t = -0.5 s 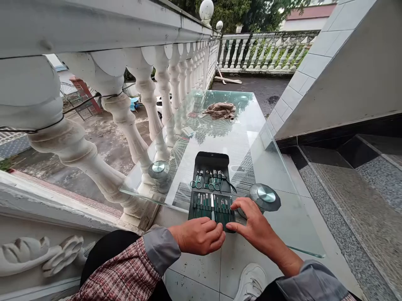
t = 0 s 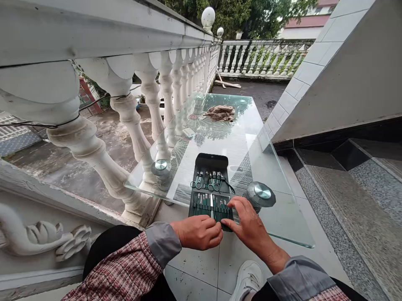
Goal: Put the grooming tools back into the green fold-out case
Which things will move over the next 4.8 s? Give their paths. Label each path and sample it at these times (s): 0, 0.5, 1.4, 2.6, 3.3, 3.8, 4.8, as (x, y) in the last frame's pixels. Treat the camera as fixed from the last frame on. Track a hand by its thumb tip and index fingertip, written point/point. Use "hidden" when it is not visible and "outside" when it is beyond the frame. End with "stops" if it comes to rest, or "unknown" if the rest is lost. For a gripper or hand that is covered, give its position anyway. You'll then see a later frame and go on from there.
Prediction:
bunch of slim green manicure tools: (222, 207) (222, 207) (222, 207) (226, 206) (221, 203) (230, 189) (243, 210)
left hand: (218, 238)/(222, 234) (219, 241)/(221, 238) (217, 240)/(219, 237) (221, 246)/(229, 241) stops
right hand: (227, 219)/(228, 209) (227, 222)/(227, 212) (229, 225)/(227, 211) (233, 198)/(231, 200) (220, 195)/(221, 199) (229, 177)/(232, 181) (231, 194)/(229, 194)

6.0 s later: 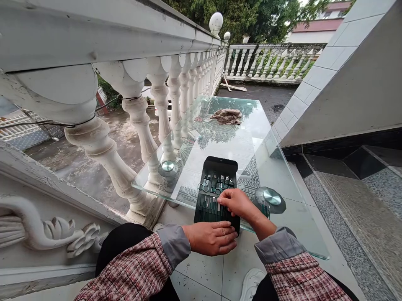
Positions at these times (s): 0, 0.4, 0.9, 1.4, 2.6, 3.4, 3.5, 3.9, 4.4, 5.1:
green-handled metal nail file: (219, 207) (219, 207) (219, 206) (220, 206) (263, 209) hidden hidden hidden hidden hidden
left hand: (227, 248)/(235, 245) (225, 247)/(235, 244) (227, 249)/(234, 245) (227, 247)/(229, 243) (227, 248)/(230, 246) (226, 252)/(226, 248) stops
right hand: (218, 200)/(221, 204) (218, 199)/(222, 203) (219, 198)/(222, 202) (220, 198)/(224, 201) (258, 194)/(264, 199) (225, 199)/(221, 200) (221, 196)/(217, 199) (211, 197)/(212, 201) (210, 200)/(211, 202) (214, 191)/(215, 192)

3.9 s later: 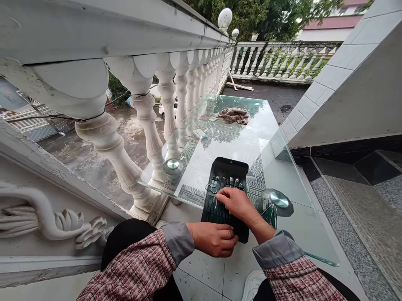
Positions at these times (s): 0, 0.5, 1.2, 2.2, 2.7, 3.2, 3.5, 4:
bunch of green tweezers and picks: (218, 207) (218, 208) (222, 201) (261, 208) stops
slim green manicure pick: (210, 207) (210, 207) (210, 207) (210, 207) (210, 207) (213, 205) (216, 199) (253, 184)
right hand: (217, 196)/(218, 201) (215, 199)/(217, 201) (220, 191)/(221, 191) (262, 193)/(264, 194) (220, 197)/(217, 196) (209, 199)/(210, 199) (212, 192)/(214, 192) (251, 179)/(253, 181)

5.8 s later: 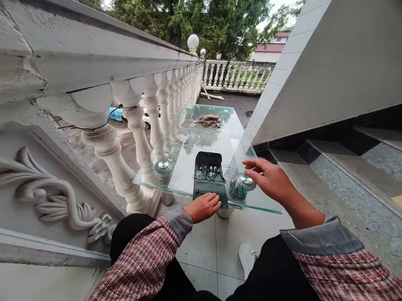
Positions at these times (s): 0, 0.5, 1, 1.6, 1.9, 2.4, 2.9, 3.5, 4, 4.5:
dark cuticle nipper: (220, 176) (225, 176) (227, 176) (238, 162) (233, 160) (238, 162) stops
pair of small green nail clippers: (213, 171) (213, 171) (213, 171) (213, 171) (213, 171) (212, 174) (213, 174) (217, 162) (228, 167) (230, 165)
left hand: (217, 208)/(221, 204) (216, 211)/(224, 206) (220, 210)/(226, 205) (227, 205)/(226, 191) (226, 207)/(225, 192) (230, 219)/(227, 198) (230, 222)/(227, 200) (229, 219)/(227, 198) (226, 216)/(225, 195) (224, 215)/(224, 195)
right hand: (244, 171)/(240, 166) (227, 176)/(229, 179) (227, 179)/(227, 181) (241, 166)/(241, 172) (231, 163)/(231, 164) (212, 168)/(215, 170) (212, 170)/(212, 173) (217, 157)/(217, 159) (229, 161)/(229, 163) (230, 159)/(230, 162)

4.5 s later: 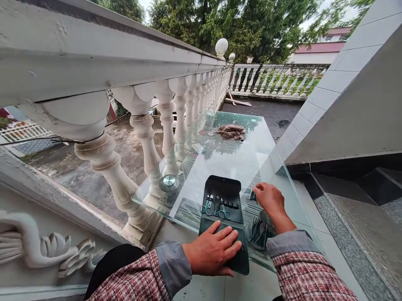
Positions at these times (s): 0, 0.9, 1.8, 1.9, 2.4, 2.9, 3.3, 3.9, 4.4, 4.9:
small green scissors: (224, 212) (225, 214) (249, 196) (250, 196) (256, 199) (252, 197) (248, 195) (248, 195) hidden hidden
large green nail clipper: (217, 205) (217, 205) (217, 205) (217, 205) (217, 205) (217, 205) (220, 202) (218, 200) (251, 190) (249, 195)
right hand: (254, 187)/(254, 190) (231, 221)/(231, 224) (254, 201)/(253, 204) (253, 201)/(252, 204) (259, 205)/(258, 208) (241, 197)/(237, 196) (221, 192)/(217, 194) (216, 193)/(216, 194) (252, 180)/(255, 181) (248, 185)/(249, 186)

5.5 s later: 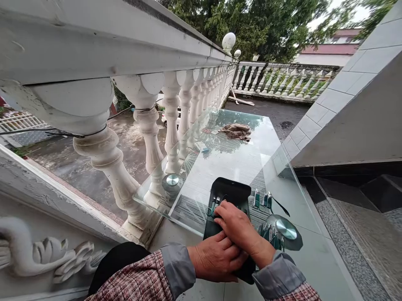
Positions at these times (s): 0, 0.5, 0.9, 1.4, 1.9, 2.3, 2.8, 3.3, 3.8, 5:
green fold-out case: (229, 224) (229, 221) (223, 221) (220, 219) stops
small green scissors: (212, 212) (210, 215) (235, 205) (255, 190) (247, 194) stops
small silver-tipped nail clipper: (218, 201) (218, 201) (218, 201) (218, 201) (218, 201) (218, 201) (209, 198) (209, 197) (208, 193) (257, 188)
left hand: (241, 281)/(248, 254) (239, 278)/(246, 259) (236, 279)/(241, 250) (231, 276)/(235, 247) (230, 276)/(234, 247) (231, 276)/(238, 248) (232, 276)/(237, 251) (233, 278)/(233, 251) (234, 277)/(232, 247) (233, 275)/(235, 244)
right hand: (218, 216)/(217, 218) (217, 222)/(214, 227) (247, 203)/(245, 205) (260, 191)/(258, 194) (253, 201)/(250, 204) (217, 207)/(213, 209) (210, 203)/(209, 201) (209, 192)/(213, 196) (209, 192)/(209, 195) (254, 187)/(254, 185)

